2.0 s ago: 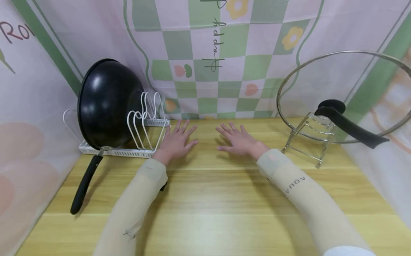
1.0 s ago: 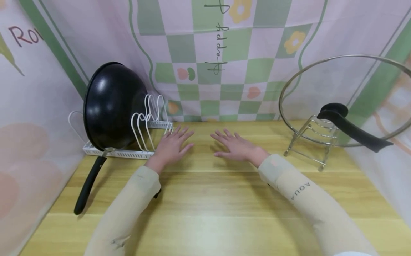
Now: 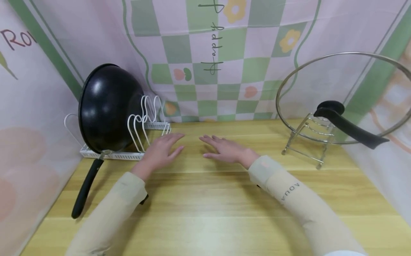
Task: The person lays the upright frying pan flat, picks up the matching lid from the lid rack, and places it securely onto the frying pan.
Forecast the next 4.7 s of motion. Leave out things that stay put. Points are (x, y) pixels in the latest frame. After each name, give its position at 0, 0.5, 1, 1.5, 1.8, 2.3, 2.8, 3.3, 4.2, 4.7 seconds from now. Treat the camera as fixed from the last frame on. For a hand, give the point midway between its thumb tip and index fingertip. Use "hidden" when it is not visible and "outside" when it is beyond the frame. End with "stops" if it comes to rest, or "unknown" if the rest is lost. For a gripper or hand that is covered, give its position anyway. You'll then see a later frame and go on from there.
left hand: (193, 141) (181, 140) (164, 138) (153, 134) (150, 130) (153, 127) (154, 123) stops
right hand: (210, 146) (202, 149) (197, 149) (186, 150) (182, 151) (174, 149) (165, 150) (162, 152) stops

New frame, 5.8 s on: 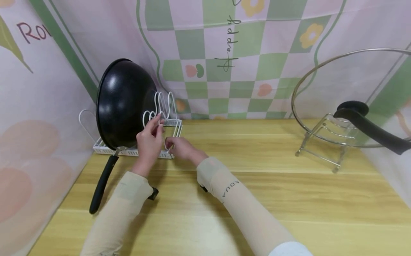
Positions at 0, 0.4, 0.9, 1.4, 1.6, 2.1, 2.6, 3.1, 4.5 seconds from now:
black frying pan: (126, 106) (126, 106) (126, 106) (126, 106) (127, 105) (131, 106) (135, 106) (137, 107) (143, 107)
white wire pan rack: (138, 134) (139, 134) (139, 133) (138, 134) (139, 134) (141, 134) (144, 134) (145, 134) (149, 134)
left hand: (169, 119) (170, 119) (170, 119) (170, 119) (172, 119) (176, 119) (180, 118) (183, 117) (189, 116)
right hand: (177, 151) (178, 151) (177, 151) (177, 150) (178, 150) (181, 149) (185, 149) (187, 147) (192, 146)

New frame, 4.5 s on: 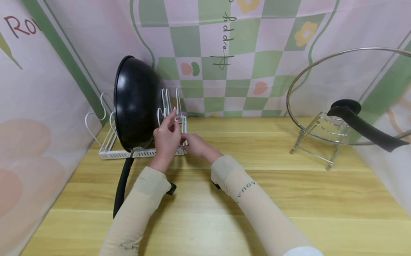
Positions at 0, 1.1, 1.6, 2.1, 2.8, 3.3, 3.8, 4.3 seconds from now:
black frying pan: (138, 105) (142, 105) (143, 105) (144, 105) (147, 104) stops
left hand: (185, 115) (190, 114) (191, 114) (192, 114) (195, 114) stops
right hand: (188, 144) (192, 144) (194, 144) (195, 144) (197, 144) (197, 143) stops

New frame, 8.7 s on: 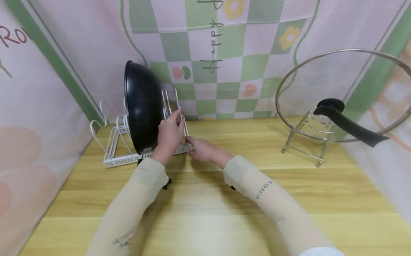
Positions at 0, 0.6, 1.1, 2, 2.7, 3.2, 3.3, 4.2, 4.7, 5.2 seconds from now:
left hand: (190, 112) (191, 116) (190, 119) (182, 146) (164, 162) (141, 163) (136, 164) (154, 169) (160, 170) (158, 170)
right hand: (195, 143) (195, 142) (194, 149) (184, 161) (181, 168) (178, 174) (177, 175) (162, 187) (153, 193) (148, 194)

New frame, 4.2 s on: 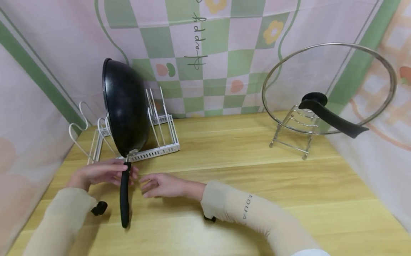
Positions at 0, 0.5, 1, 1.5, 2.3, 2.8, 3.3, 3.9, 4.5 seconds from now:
right hand: (149, 189) (140, 195) (135, 197) (131, 200) (130, 204) (129, 204) (129, 201) (129, 205) (128, 206)

